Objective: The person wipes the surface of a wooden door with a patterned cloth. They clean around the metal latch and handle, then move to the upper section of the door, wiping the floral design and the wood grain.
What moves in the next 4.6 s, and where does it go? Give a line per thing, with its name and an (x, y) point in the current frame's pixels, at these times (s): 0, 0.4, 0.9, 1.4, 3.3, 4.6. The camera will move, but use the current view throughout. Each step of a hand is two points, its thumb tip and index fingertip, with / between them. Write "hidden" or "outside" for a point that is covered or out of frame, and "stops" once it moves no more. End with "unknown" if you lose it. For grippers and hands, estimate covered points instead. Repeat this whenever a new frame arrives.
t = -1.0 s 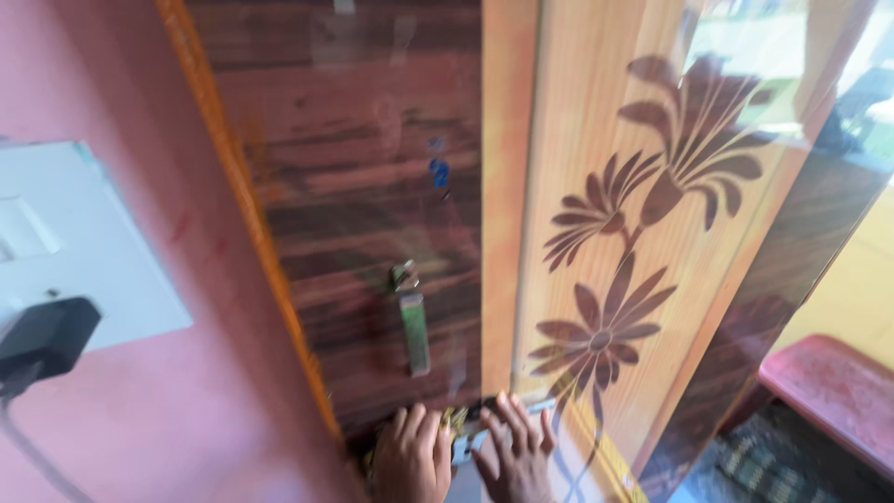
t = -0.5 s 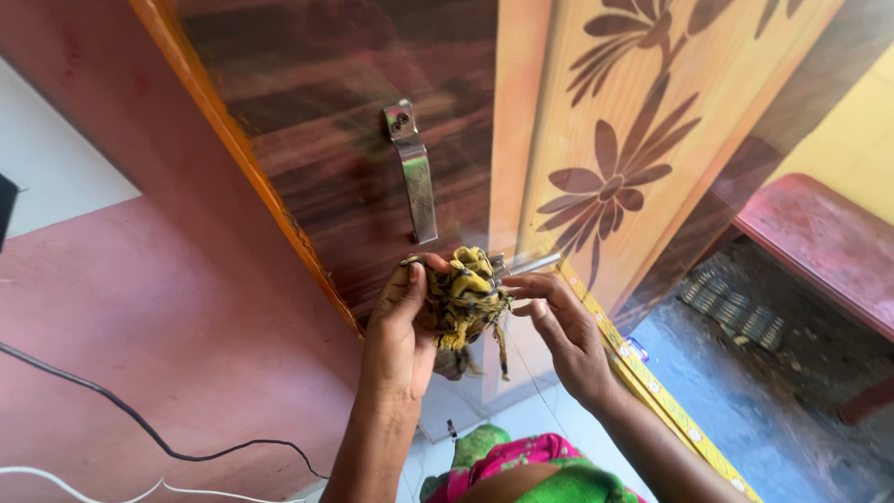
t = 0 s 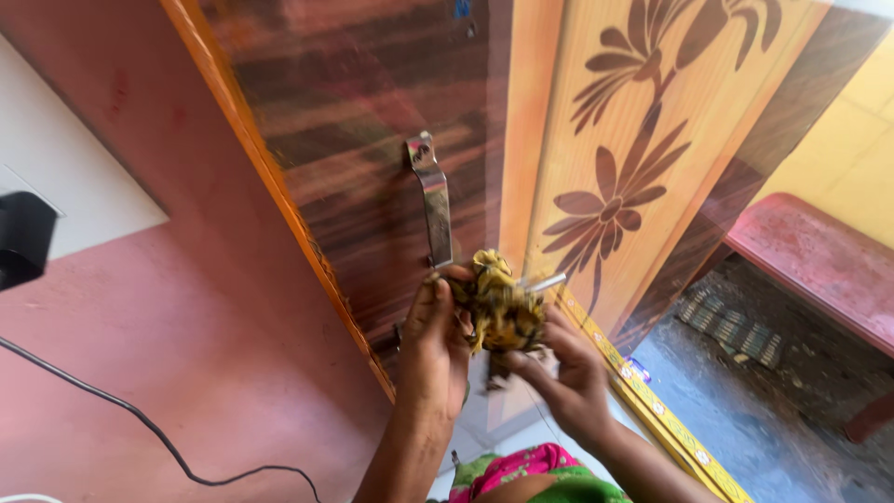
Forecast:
yellow and black patterned cloth: (499, 310) (539, 150) outside outside outside outside
left hand: (443, 283)/(462, 275) (422, 262)/(391, 217) (439, 112)/(352, 10) (461, 94)/outside (649, 165)/(633, 115) (616, 206)/(527, 171)
right hand: (512, 353)/(509, 323) (562, 129)/(558, 103) outside outside outside (524, 44)/(473, 14)

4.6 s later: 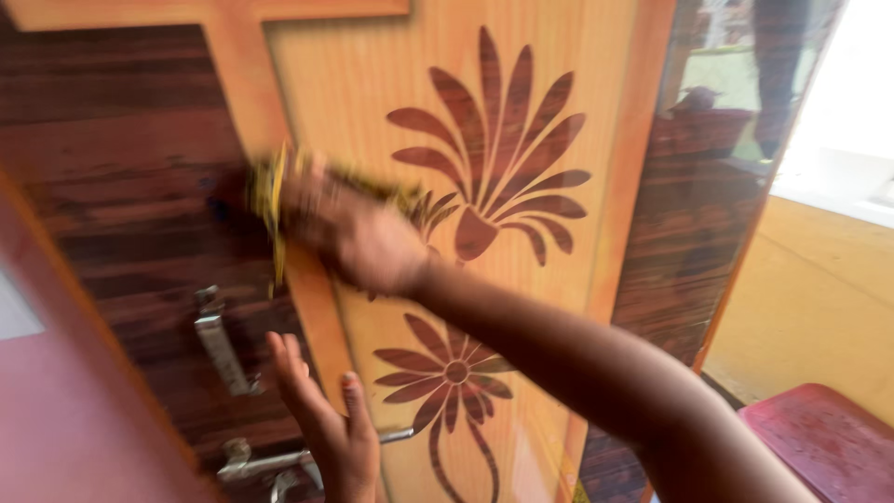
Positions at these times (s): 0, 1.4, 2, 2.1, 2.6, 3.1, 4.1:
yellow and black patterned cloth: (300, 198) (605, 131) (715, 250) (711, 281) (681, 273) (481, 419) (479, 439)
left hand: (348, 373)/(286, 338) (656, 195)/(656, 132) (719, 291)/(743, 261) (714, 324)/(734, 296) (634, 428)/(629, 378) (431, 451)/(427, 430) (434, 437)/(441, 432)
right hand: (337, 242)/(288, 227) (563, 203)/(565, 171) (682, 272)/(691, 256) (679, 298)/(686, 283) (653, 295)/(653, 285) (484, 442)/(474, 434) (516, 389)/(505, 387)

